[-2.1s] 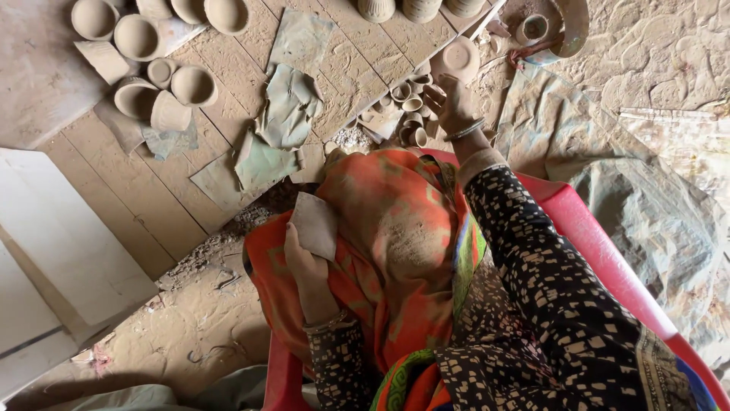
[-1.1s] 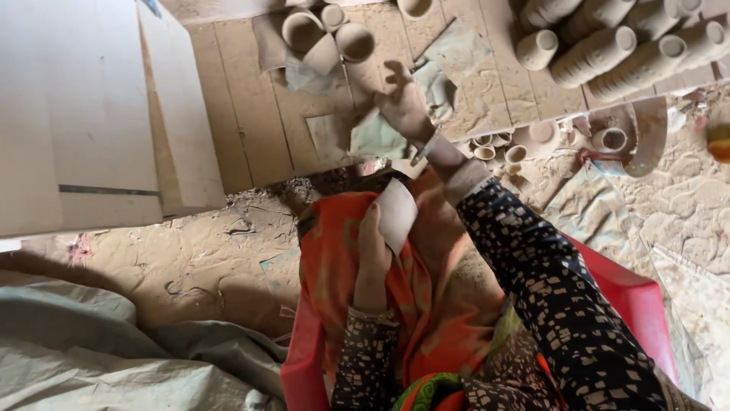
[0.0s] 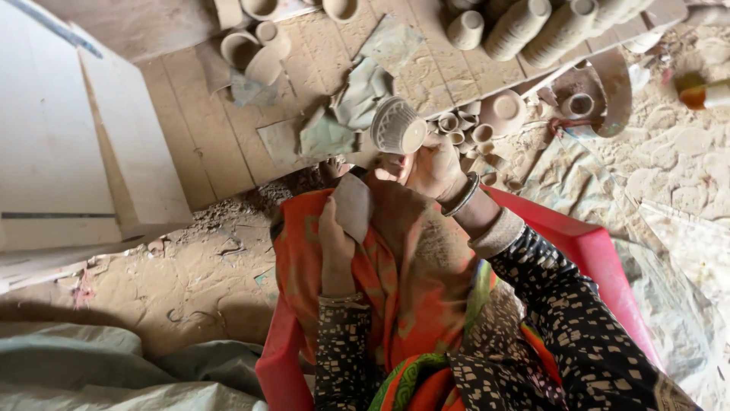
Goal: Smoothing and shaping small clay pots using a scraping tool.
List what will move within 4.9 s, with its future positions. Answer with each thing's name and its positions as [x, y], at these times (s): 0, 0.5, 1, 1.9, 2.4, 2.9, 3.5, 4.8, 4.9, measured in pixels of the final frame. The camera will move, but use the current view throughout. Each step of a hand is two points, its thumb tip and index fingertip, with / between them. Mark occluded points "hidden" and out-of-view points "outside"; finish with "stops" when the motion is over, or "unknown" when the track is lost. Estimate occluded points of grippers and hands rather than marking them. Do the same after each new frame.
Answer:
small patterned clay cup: [398, 127] [470, 187] [569, 259] hidden hidden [470, 263] [472, 281] [458, 292] [460, 297]
square piece of sandpaper: [352, 207] [355, 227] [371, 253] [426, 301] [459, 314] [411, 294] [427, 326] [419, 340] [419, 343]
left hand: [329, 204]/[344, 193] [330, 220]/[346, 207] [344, 250]/[360, 228] [517, 327]/[546, 301] [540, 299]/[538, 252] [390, 246]/[421, 212] [513, 285]/[469, 238] [506, 319]/[477, 269] [507, 321]/[476, 273]
right hand: [420, 129]/[389, 133] [495, 162]/[454, 175] [568, 209]/[524, 246] [454, 265]/[430, 251] [450, 265]/[447, 271] [481, 239]/[454, 239] [448, 284]/[431, 248] [445, 268]/[411, 257] [447, 295]/[420, 285]

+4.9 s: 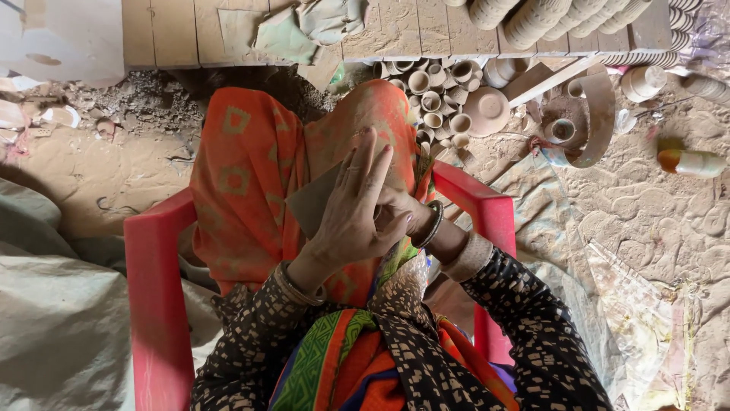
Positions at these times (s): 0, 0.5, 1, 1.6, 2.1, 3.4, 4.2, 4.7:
small patterned clay cup: [382, 210] [372, 200] [381, 196] [377, 181] [384, 185] [404, 179] [410, 170] [422, 162]
square piece of sandpaper: [316, 203] [301, 218] [318, 213] [320, 199] [377, 195] [390, 188] [369, 165] [394, 190]
left hand: [406, 210]/[384, 146] [396, 206]/[356, 147] [392, 212]/[371, 162] [394, 228]/[371, 183] [383, 218]/[388, 197] [397, 212]/[409, 191] [398, 204]/[412, 180] [409, 207]/[415, 198]
right hand: [372, 209]/[351, 194] [374, 205]/[339, 169] [377, 161]/[349, 170] [383, 157]/[358, 166] [380, 172]/[374, 163] [396, 161]/[394, 153] [406, 163]/[401, 153] [434, 141]/[407, 141]

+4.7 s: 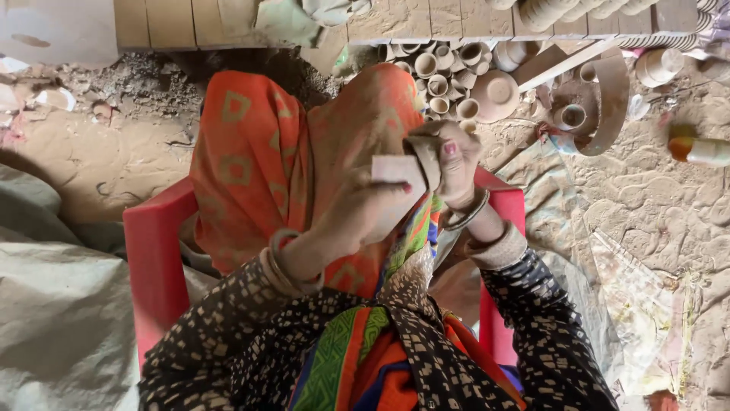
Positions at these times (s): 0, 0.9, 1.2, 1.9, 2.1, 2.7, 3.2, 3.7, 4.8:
small patterned clay cup: [425, 161] [439, 152] [425, 150] [418, 153] [407, 156] [395, 163] [413, 149] [424, 161] [445, 146]
square piece of sandpaper: [396, 188] [328, 166] [323, 177] [358, 175] [359, 163] [362, 176] [375, 139] [408, 194] [381, 166]
left hand: [411, 206]/[417, 197] [321, 168]/[324, 152] [321, 187]/[329, 170] [379, 209]/[393, 168] [397, 197]/[409, 162] [394, 197]/[405, 173] [405, 186]/[411, 163] [413, 205]/[424, 189] [370, 180]/[379, 164]
right hand: [439, 140]/[410, 139] [461, 113]/[424, 129] [450, 111]/[406, 148] [446, 111]/[397, 141] [422, 126]/[389, 143] [401, 141]/[385, 148] [420, 141]/[409, 132] [434, 147]/[411, 142] [456, 123]/[419, 137]

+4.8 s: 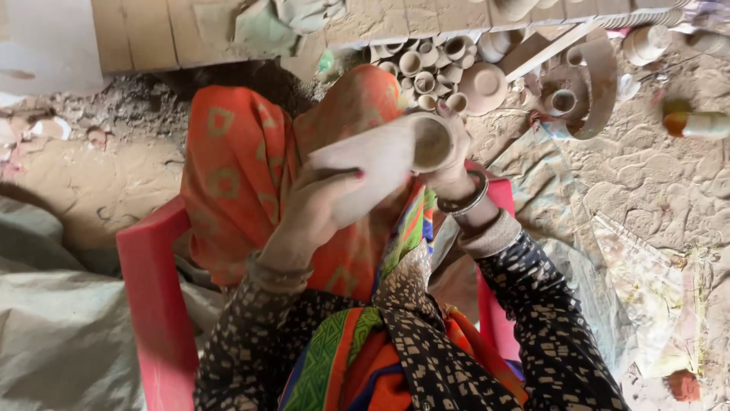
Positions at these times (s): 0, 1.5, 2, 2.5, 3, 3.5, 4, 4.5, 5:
small patterned clay cup: [429, 142] [406, 147] [417, 140] [405, 146] [399, 153] [403, 144] [401, 143] [394, 151] [390, 153]
square piece of sandpaper: [365, 167] [369, 159] [358, 173] [364, 177] [363, 174] [382, 173] [359, 172] [382, 188] [373, 185]
left hand: [354, 182]/[363, 165] [394, 198]/[410, 164] [351, 193]/[366, 162] [403, 205]/[407, 168] [389, 193]/[401, 166] [385, 192]/[399, 162] [377, 202]/[389, 164] [379, 202]/[388, 161] [372, 196]/[390, 166]
right hand: [437, 117]/[403, 134] [408, 138]/[390, 137] [422, 128]/[416, 124] [419, 130]/[389, 134] [410, 128]/[388, 133] [402, 130]/[395, 131] [419, 116]/[390, 127] [406, 125]/[383, 134] [405, 125]/[378, 136]

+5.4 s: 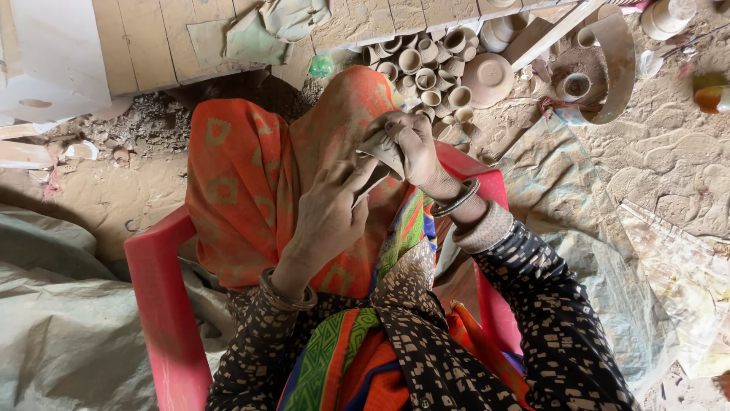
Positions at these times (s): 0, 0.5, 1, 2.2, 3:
square piece of sandpaper: [367, 185] [360, 181] [367, 190] [379, 202] [370, 175]
left hand: [363, 196]/[372, 157] [350, 189]/[368, 170] [373, 199]/[375, 163] [394, 215]/[395, 199] [372, 202]/[387, 156]
right hand: [395, 124]/[371, 139] [380, 138]/[369, 142] [364, 154]/[368, 146] [389, 141]/[380, 145] [391, 128]/[383, 128]

